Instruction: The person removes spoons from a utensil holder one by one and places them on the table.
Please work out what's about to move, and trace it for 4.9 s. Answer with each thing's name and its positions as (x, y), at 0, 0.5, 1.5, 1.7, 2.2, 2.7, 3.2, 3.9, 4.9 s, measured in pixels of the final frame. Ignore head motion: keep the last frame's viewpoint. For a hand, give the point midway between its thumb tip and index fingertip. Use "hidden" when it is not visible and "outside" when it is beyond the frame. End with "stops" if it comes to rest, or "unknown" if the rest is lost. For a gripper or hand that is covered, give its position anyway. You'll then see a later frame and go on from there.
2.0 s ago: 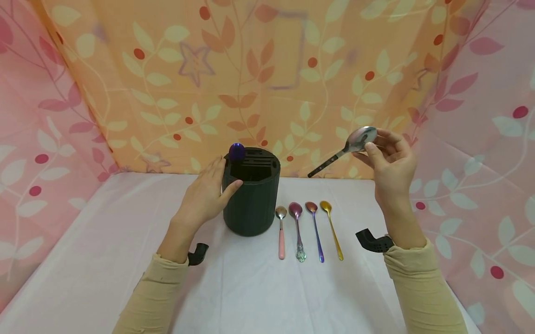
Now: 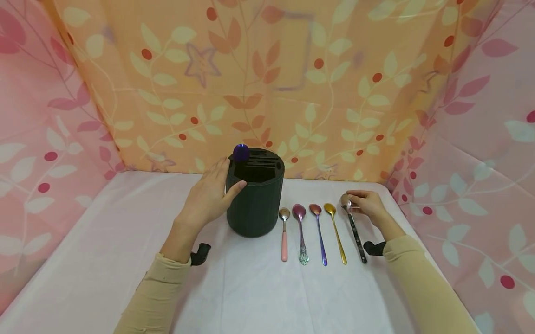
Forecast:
dark purple long spoon: (241, 153) (241, 153) (241, 153) (241, 153) (241, 153) (241, 153) (239, 153) (243, 152) (282, 143)
right hand: (348, 195) (347, 200) (352, 197) (343, 187) (303, 161) (259, 151) (243, 149) (246, 149) (303, 129)

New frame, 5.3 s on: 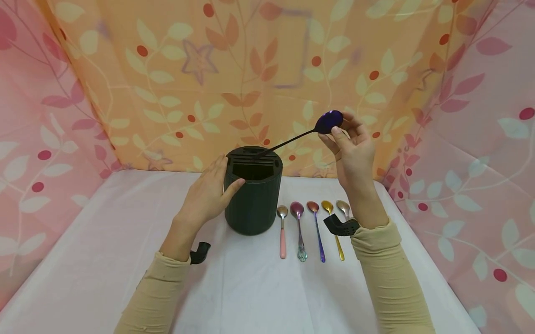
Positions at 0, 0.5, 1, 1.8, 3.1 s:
dark purple long spoon: (303, 135) (342, 142) (371, 176) (374, 217) (367, 226)
right hand: (337, 119) (379, 128) (394, 155) (374, 186) (362, 201)

